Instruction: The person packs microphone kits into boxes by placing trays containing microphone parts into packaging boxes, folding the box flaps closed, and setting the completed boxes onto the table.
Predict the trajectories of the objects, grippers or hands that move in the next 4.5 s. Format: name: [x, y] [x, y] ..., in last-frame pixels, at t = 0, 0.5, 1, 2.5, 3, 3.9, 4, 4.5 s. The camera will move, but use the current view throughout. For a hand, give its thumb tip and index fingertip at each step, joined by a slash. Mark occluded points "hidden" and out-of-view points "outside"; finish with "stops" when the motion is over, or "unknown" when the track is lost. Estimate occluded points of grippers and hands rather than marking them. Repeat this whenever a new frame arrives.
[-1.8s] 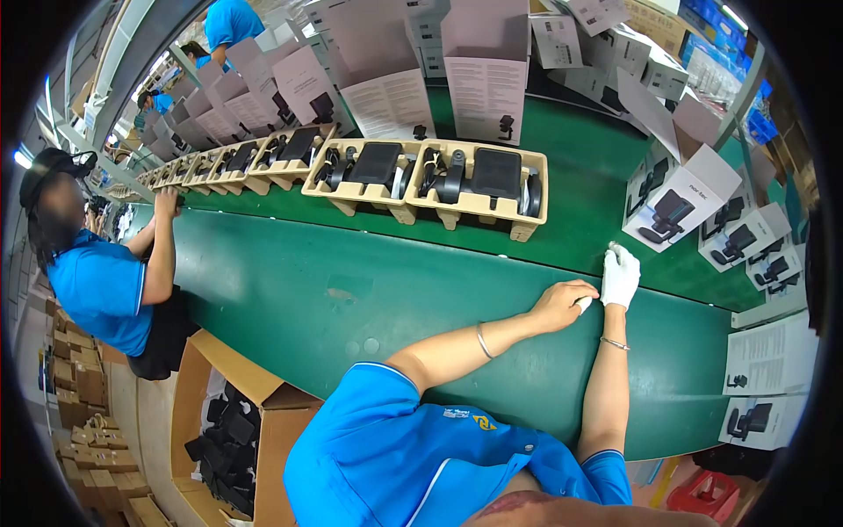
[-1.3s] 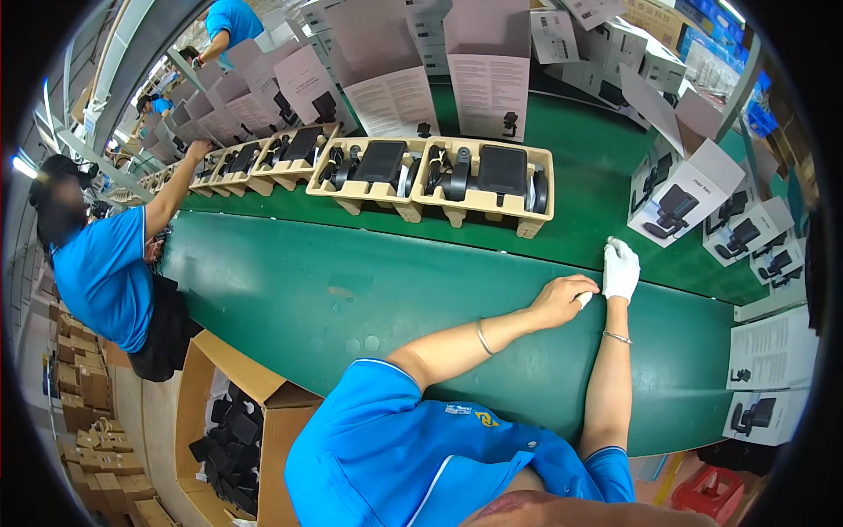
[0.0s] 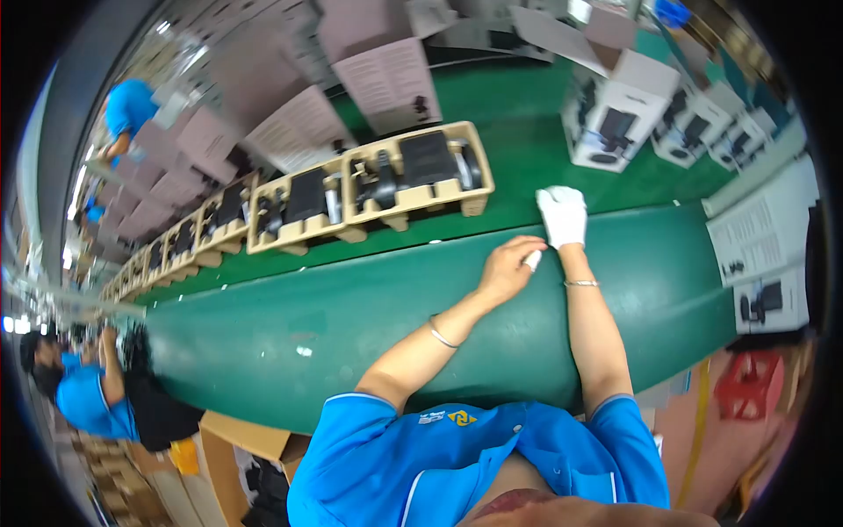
beige tray with microphone parts: [415, 171] [415, 171] [417, 171] [582, 358] [564, 328] [556, 320] [552, 307] [510, 201]
white microphone packaging box: [390, 84] [390, 84] [390, 84] [516, 216] [495, 205] [516, 221] [503, 213] [454, 166]
left hand: [528, 263]/[544, 247] [519, 263]/[537, 249] [483, 229]/[498, 213] [514, 230]/[516, 200] [507, 284]/[515, 244] [532, 317]/[549, 278] [525, 307]/[540, 268] [498, 201]/[516, 175]
right hand: [543, 194]/[547, 201] [544, 195]/[548, 200] [480, 163]/[487, 175] [662, 390]/[658, 371] [646, 348]/[651, 331] [550, 316]/[555, 296] [525, 283]/[529, 261] [534, 264]/[536, 245]

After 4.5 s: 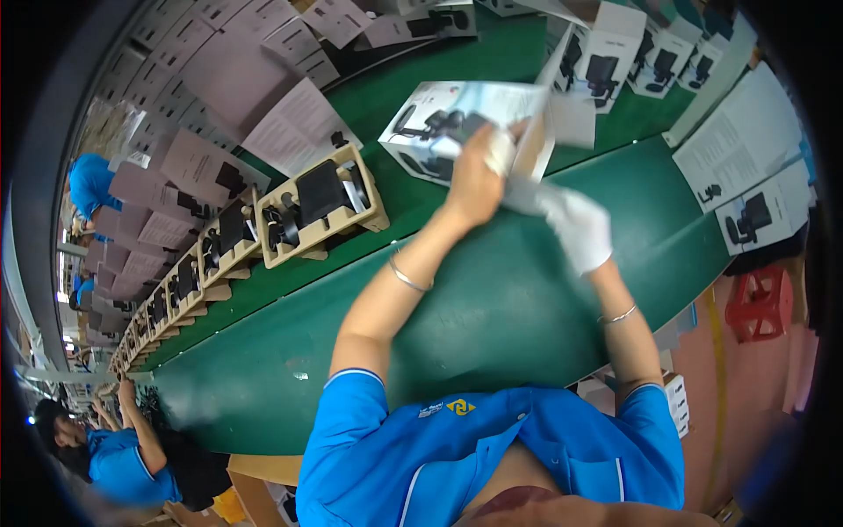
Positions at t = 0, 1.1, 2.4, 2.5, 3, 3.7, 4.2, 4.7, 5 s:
beige tray with microphone parts: [529, 148] [458, 41] hidden hidden hidden hidden hidden hidden hidden
white microphone packaging box: [464, 132] [496, 113] stops
beige tray with microphone parts: [314, 203] [314, 203] [560, 274] [556, 277] [547, 314] [506, 273] [486, 260] [414, 178] [363, 128]
white microphone packaging box: [300, 129] [300, 129] [379, 181] [389, 178] [423, 193] [393, 196] [389, 200] [368, 203] [346, 172]
left hand: [515, 152]/[521, 129] [398, 134]/[395, 101] [369, 173]/[367, 159] [366, 176]/[360, 162] [455, 233]/[451, 206] [425, 262]/[427, 236] [431, 270]/[436, 238] [397, 275]/[396, 221] [344, 208]/[310, 164]
right hand: [550, 207]/[547, 191] [506, 117]/[507, 102] [642, 271]/[634, 261] [636, 266]/[631, 255] [611, 331]/[625, 314] [572, 256]/[562, 247] [506, 282]/[505, 261] [443, 292]/[440, 265] [379, 198]/[388, 192]

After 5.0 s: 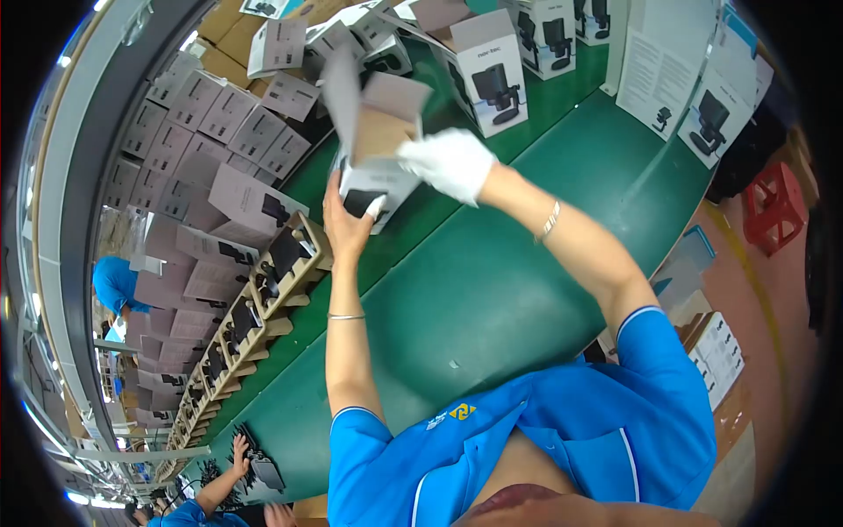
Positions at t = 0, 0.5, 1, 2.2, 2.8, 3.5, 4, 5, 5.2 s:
beige tray with microphone parts: [382, 134] [377, 107] hidden hidden hidden hidden hidden hidden hidden
white microphone packaging box: [378, 171] [403, 145] stops
beige tray with microphone parts: [286, 262] [286, 262] [286, 262] [286, 262] [527, 286] [480, 295] [453, 310] [466, 290] [435, 305]
white microphone packaging box: [253, 204] [253, 204] [253, 204] [322, 261] [328, 260] [358, 261] [355, 263] [334, 279] [333, 280]
left hand: [384, 202]/[347, 174] [429, 166]/[384, 158] [329, 217]/[327, 198] [402, 319]/[386, 299] [351, 300]/[337, 275] [395, 312]/[394, 283] [409, 317]/[402, 275] [385, 328]/[385, 286] [376, 332]/[380, 295]
right hand: [415, 165]/[420, 163] [411, 118]/[392, 104] [355, 208]/[355, 202] [598, 230]/[597, 241] [610, 244]/[589, 242] [559, 236]/[542, 241] [564, 311]/[558, 308] [501, 293]/[496, 276] [444, 304]/[438, 290]

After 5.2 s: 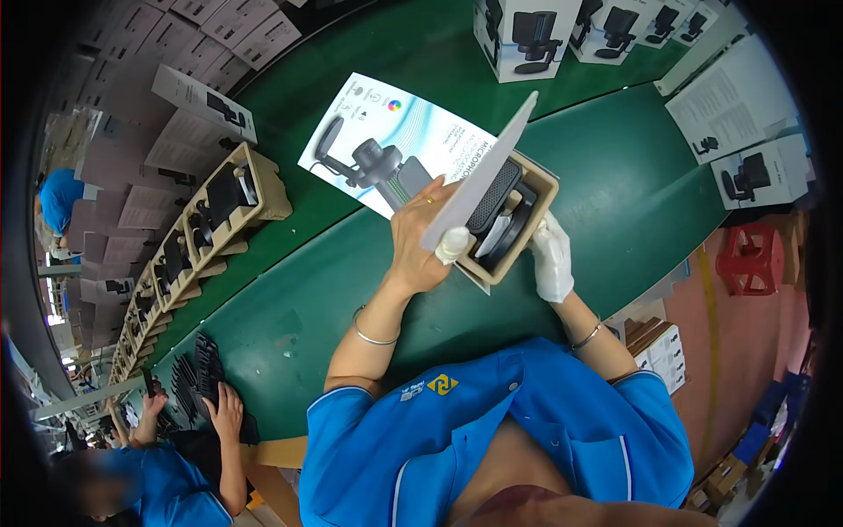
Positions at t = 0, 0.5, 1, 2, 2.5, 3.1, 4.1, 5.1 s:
beige tray with microphone parts: [503, 217] [447, 154] hidden hidden hidden hidden hidden hidden
white microphone packaging box: [402, 155] [357, 134] [426, 21] [440, 18] stops
left hand: [476, 237]/[474, 189] [419, 156]/[418, 131] outside [488, 266]/[492, 250] [478, 272]/[484, 259] [469, 282]/[475, 265] [456, 294]/[457, 274] unknown
right hand: [528, 218]/[514, 201] [478, 204]/[469, 195] [468, 219]/[460, 212] [415, 230]/[414, 225] [392, 246]/[395, 239] [401, 244]/[410, 236] [423, 245]/[443, 247] [409, 253]/[414, 243]

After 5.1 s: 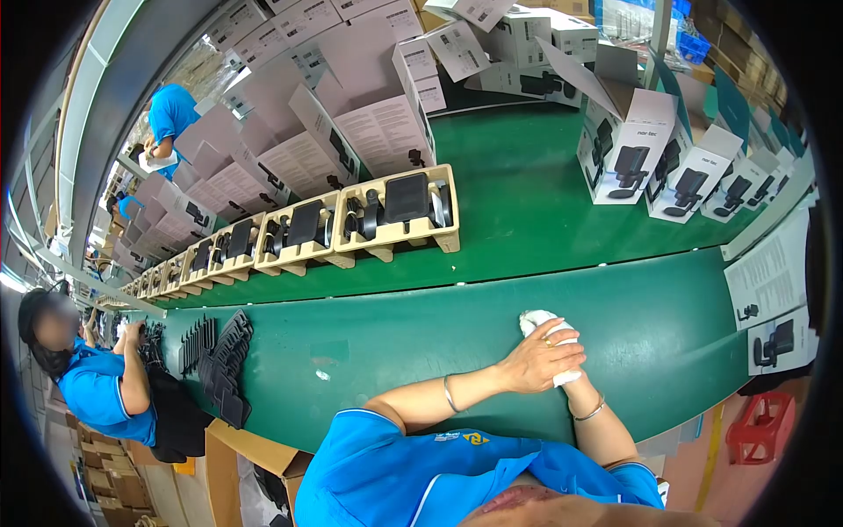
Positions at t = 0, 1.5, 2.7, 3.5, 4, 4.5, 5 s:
beige tray with microphone parts: [396, 208] [396, 208] [396, 208] [396, 208] [396, 208] [408, 210] [505, 306]
white microphone packaging box: [387, 130] [387, 130] [387, 130] [387, 130] [387, 130] [387, 129] [362, 140]
right hand: [551, 329]/[564, 321] [530, 331]/[547, 333] [512, 336]/[528, 339] [463, 333]/[466, 330] [463, 273]/[463, 271] [457, 154]/[450, 161] [600, 302]/[606, 279]

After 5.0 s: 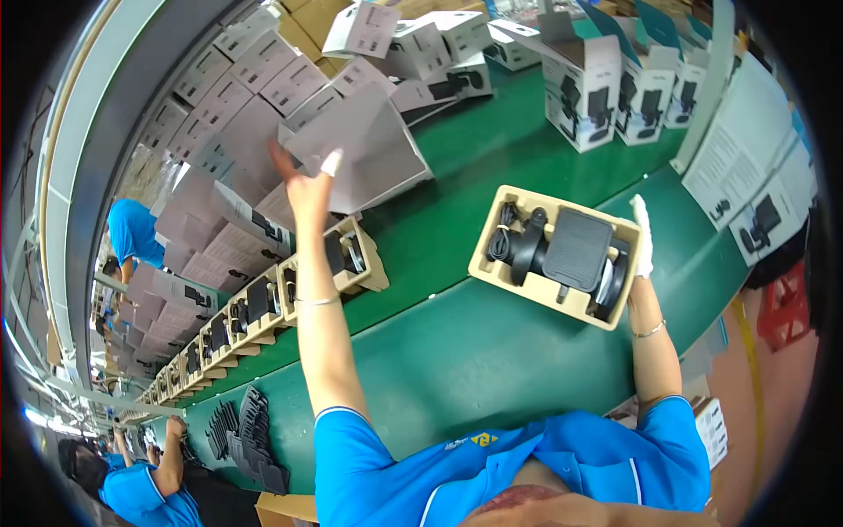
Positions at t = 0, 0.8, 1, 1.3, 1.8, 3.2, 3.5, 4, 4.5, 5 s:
beige tray with microphone parts: [556, 256] [596, 309] [587, 301] [587, 304] [566, 287] hidden hidden hidden hidden hidden
white microphone packaging box: [365, 155] [481, 217] [471, 215] [464, 221] [466, 221] [518, 135] stops
beige tray with microphone parts: [336, 261] [336, 261] [336, 261] [336, 261] [336, 261] [336, 261] [336, 261] [354, 281] [556, 346] [536, 343]
white microphone packaging box: [281, 204] [281, 204] [281, 204] [281, 204] [281, 204] [281, 204] [311, 202] [308, 187] [400, 249] [417, 249]
left hand: [323, 158]/[288, 153] [493, 235]/[491, 218] [517, 259]/[512, 234] [510, 270]/[506, 238] [526, 276]/[524, 239] [321, 160]/[287, 142] [273, 194]/[256, 171] [251, 185]/[254, 190] [377, 267]/[375, 248] [445, 307]/[451, 278]
right hand: [627, 221]/[621, 204] [668, 298]/[671, 282] [655, 287]/[653, 272] [656, 277]/[640, 271] [608, 304]/[599, 300] [485, 161]/[478, 137] [370, 198]/[371, 201] [394, 205]/[386, 209] [661, 337]/[666, 316] [637, 315]/[633, 295]

